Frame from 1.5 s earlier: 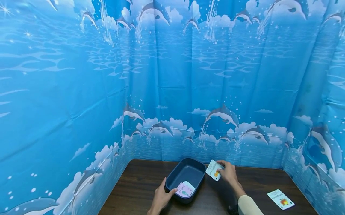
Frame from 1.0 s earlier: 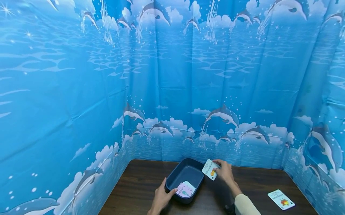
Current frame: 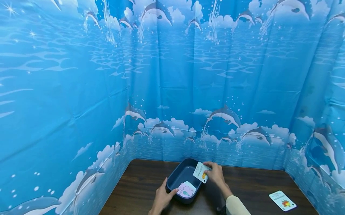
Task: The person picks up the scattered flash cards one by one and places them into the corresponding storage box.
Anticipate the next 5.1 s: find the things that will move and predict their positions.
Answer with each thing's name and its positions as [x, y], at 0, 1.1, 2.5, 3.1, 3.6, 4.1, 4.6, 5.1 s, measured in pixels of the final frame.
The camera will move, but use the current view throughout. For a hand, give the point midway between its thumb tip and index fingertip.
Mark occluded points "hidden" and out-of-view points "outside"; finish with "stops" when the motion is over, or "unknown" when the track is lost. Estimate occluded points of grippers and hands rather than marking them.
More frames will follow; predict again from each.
flash card with orange fruit picture: [202, 172] [188, 178] [185, 188] stops
right hand: [201, 167] [185, 172] [181, 182] [183, 182] [187, 178] [196, 174] [208, 175] [223, 179]

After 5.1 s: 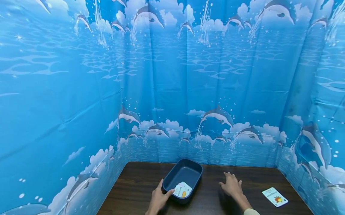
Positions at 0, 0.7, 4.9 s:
right hand: [218, 178] [237, 178] unknown

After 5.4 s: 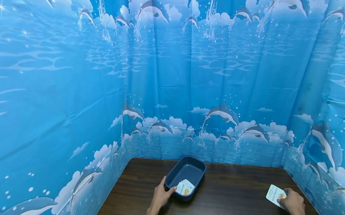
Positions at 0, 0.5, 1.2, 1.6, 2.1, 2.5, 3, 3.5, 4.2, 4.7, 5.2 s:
flash card with red-yellow spiky fruit picture: hidden hidden [257, 191] [250, 185] [240, 178] [232, 176] [225, 174] [215, 173] [204, 172] [200, 173] [195, 174]

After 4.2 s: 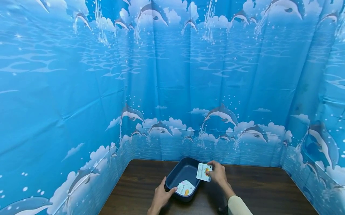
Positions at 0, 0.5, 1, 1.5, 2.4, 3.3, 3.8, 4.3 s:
flash card with red-yellow spiky fruit picture: [204, 172] [200, 174] [195, 175] [190, 177] [184, 183] [183, 186] [183, 188] [185, 188]
right hand: [203, 168] [199, 169] [194, 170] [188, 172] [182, 177] [180, 182] [179, 184] [190, 185]

